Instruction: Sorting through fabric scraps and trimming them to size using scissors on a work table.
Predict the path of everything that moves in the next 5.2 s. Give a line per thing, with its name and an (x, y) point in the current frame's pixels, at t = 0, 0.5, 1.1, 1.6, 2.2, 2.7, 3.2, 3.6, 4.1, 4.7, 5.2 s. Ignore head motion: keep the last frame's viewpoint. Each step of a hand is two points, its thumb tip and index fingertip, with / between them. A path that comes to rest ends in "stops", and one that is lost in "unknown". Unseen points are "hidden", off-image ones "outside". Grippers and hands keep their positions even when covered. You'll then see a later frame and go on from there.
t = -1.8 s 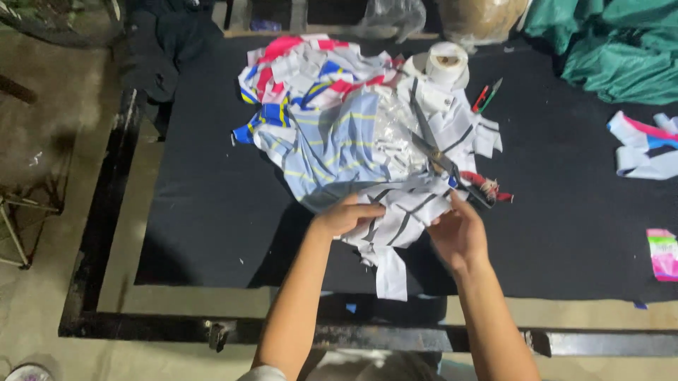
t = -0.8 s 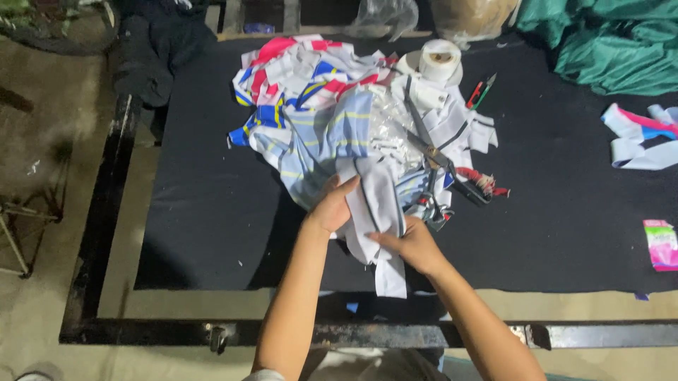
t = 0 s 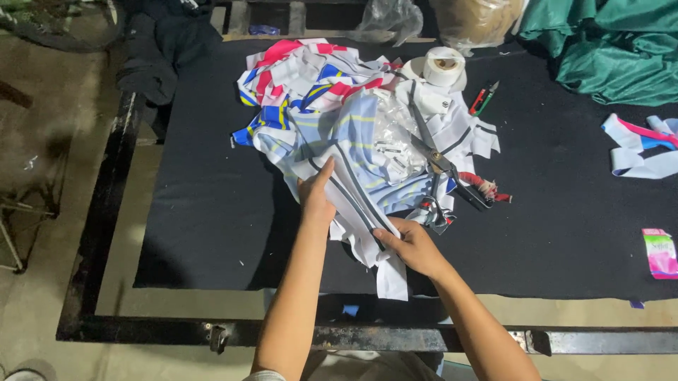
white fabric piece with black stripes: (352, 203) (340, 205) (334, 199) (352, 212) (378, 219) (377, 226) (379, 208) (367, 170) stops
left hand: (335, 161)/(319, 160) (318, 150)/(307, 145) (309, 152)/(305, 145) (353, 169)/(344, 157) (376, 195)/(375, 188) (380, 201)/(383, 194) (362, 149)/(365, 140) (319, 141)/(313, 138) (335, 145)/(329, 150) (349, 157)/(341, 152) (354, 155)/(333, 132)
right hand: (363, 232)/(374, 250) (363, 256)/(384, 269) (372, 259)/(389, 269) (369, 245)/(390, 192) (409, 210)/(413, 208) (402, 218)/(409, 214) (394, 160)/(399, 154) (416, 139)/(436, 124) (437, 189)/(460, 178) (425, 194)/(455, 168) (434, 207)/(450, 167)

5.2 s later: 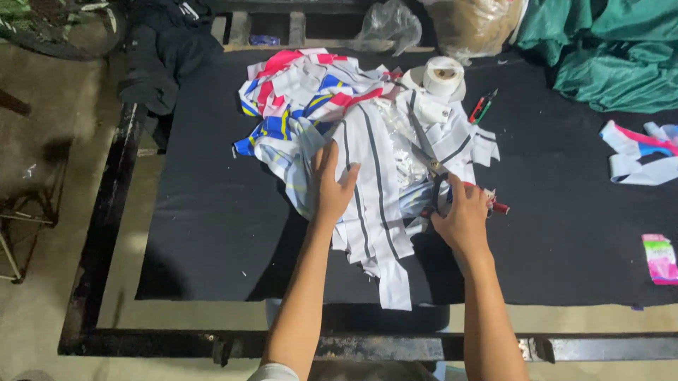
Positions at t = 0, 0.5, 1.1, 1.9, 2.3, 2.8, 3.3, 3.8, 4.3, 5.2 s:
large tailor's scissors: (436, 169) (440, 170) (438, 183) (434, 211) (409, 268) (406, 270) (398, 263) (387, 255) (384, 246) (382, 230)
left hand: (357, 165)/(336, 143) (348, 155)/(328, 140) (351, 160)/(332, 154) (344, 152)/(337, 146) (341, 166)/(339, 143) (345, 170)/(342, 144) (349, 174)/(345, 148) (345, 174)/(343, 146) (347, 182)/(348, 147) (360, 181)/(350, 153)
right hand: (437, 216)/(452, 176) (445, 214)/(460, 177) (448, 195)/(436, 193) (473, 240)/(433, 235) (439, 283)/(394, 271) (477, 322)/(421, 298) (433, 313)/(399, 291) (408, 300)/(394, 293) (400, 281)/(391, 276) (384, 275)/(383, 270)

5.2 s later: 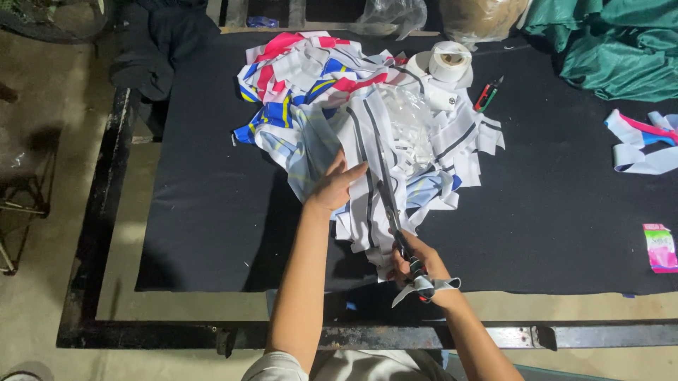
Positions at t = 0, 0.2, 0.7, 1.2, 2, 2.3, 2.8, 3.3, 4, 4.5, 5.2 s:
white fabric piece with black stripes: (373, 169) (373, 168) (369, 172) (360, 169) (375, 180) (379, 171) (370, 172) (375, 175) (363, 161) (360, 160) (355, 153)
large tailor's scissors: (392, 217) (392, 216) (394, 221) (390, 225) (397, 223) (388, 230) (395, 225) (398, 224) (393, 230) stops
left hand: (364, 169)/(354, 139) (364, 159)/(353, 132) (367, 145)/(356, 118) (337, 122)/(344, 108) (351, 117)/(371, 120) (347, 116)/(372, 112) (351, 116)/(353, 132) (354, 120)/(363, 108) (330, 113)/(338, 97) (334, 117)/(334, 96) (314, 105)/(323, 87)
right hand: (391, 263)/(389, 258) (386, 262)/(384, 253) (388, 267)/(386, 237) (389, 275)/(387, 232) (409, 287)/(387, 247) (388, 293)/(380, 254) (402, 287)/(385, 259) (418, 283)/(388, 258) (417, 289)/(390, 265) (416, 295)/(387, 261) (406, 289)/(388, 260)

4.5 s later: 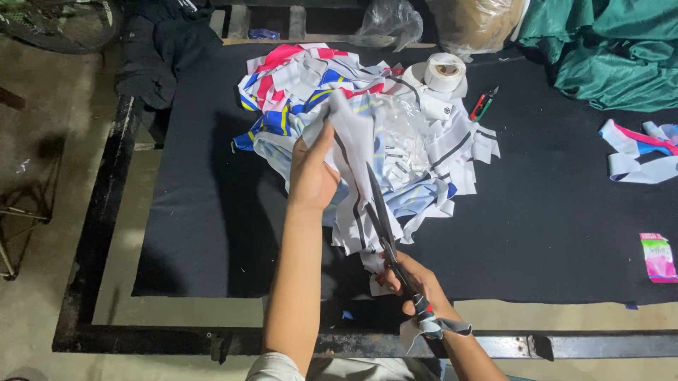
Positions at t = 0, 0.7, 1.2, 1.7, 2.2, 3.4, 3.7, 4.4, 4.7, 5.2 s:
white fabric piece with black stripes: (355, 169) (350, 162) (349, 163) (353, 164) (363, 165) (361, 163) (359, 162) (362, 161) (364, 161) (374, 164)
large tailor's scissors: (387, 240) (387, 238) (386, 238) (389, 239) (393, 236) (390, 237) (390, 238) (394, 238) (396, 240) (400, 244)
left hand: (329, 127)/(330, 107) (309, 116)/(319, 98) (313, 117)/(322, 99) (321, 119)/(330, 105) (333, 121)/(343, 108) (326, 120)/(336, 103) (324, 121)/(336, 103) (326, 122)/(339, 105) (328, 115)/(345, 109) (341, 116)/(359, 109)
right hand: (408, 303)/(381, 269) (400, 297)/(383, 268) (390, 294)/(383, 254) (402, 298)/(383, 260) (403, 298)/(384, 264) (393, 288)/(382, 256) (393, 289)/(384, 259) (391, 284)/(389, 258) (399, 300)/(388, 264) (406, 308)/(387, 263)

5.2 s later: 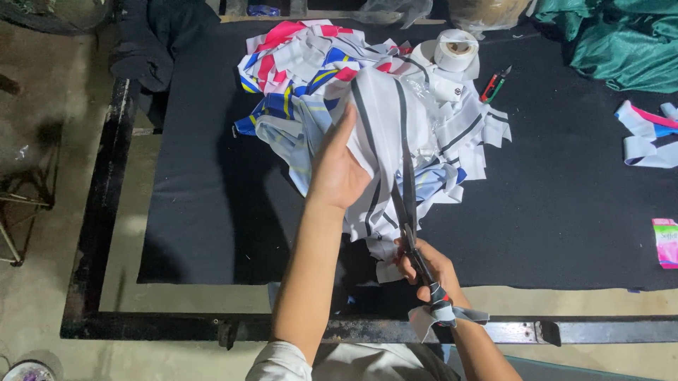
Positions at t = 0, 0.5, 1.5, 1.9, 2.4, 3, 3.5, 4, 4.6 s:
white fabric piece with black stripes: (383, 148) (404, 155) (405, 154) (408, 154) (407, 153) (360, 151) (366, 161) (400, 159) (400, 169)
large tailor's scissors: (409, 231) (417, 225) (417, 222) (418, 221) (416, 223) (462, 197) (445, 136) (447, 115) (447, 115)
left hand: (350, 97)/(368, 90) (379, 114)/(391, 108) (378, 113)/(393, 97) (381, 107)/(397, 91) (378, 100)/(398, 87) (321, 101)/(328, 74) (349, 112)/(346, 101) (370, 121)/(391, 105) (385, 125)/(384, 155)
right hand: (416, 296)/(395, 250) (418, 286)/(402, 243) (404, 268)/(407, 241) (404, 265)/(408, 244) (407, 275)/(403, 242) (456, 245)/(471, 212) (453, 170)/(458, 138) (437, 166)/(431, 138) (449, 130)/(443, 133)

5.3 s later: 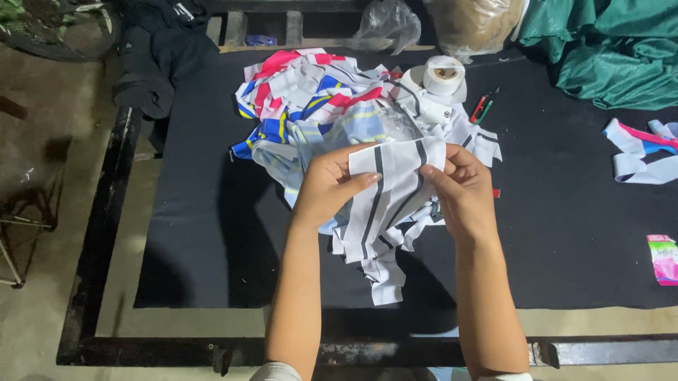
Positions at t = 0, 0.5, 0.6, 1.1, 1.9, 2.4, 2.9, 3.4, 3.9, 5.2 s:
white fabric piece with black stripes: (389, 194) (394, 196) (396, 198) (399, 204) (406, 202) (412, 192) (371, 211) (370, 210) (371, 205) (364, 192)
large tailor's scissors: (426, 143) (426, 143) (426, 143) (426, 143) (426, 143) (426, 143) (430, 151) (432, 154) (436, 176) (412, 271)
left hand: (379, 179)/(379, 148) (383, 167)/(388, 186) (384, 170)/(389, 187) (384, 170)/(392, 174) (390, 154)/(401, 159) (399, 161)/(403, 161) (359, 157)/(348, 168) (372, 154)/(374, 170) (352, 157)/(351, 191) (337, 151)/(341, 140)
right hand: (419, 167)/(425, 152) (434, 181)/(430, 190) (441, 184)/(435, 195) (451, 188)/(444, 201) (442, 149)/(423, 150) (466, 153)/(457, 154) (439, 199)/(455, 185) (440, 198)/(450, 181) (445, 193)/(445, 191) (409, 311)/(411, 305)

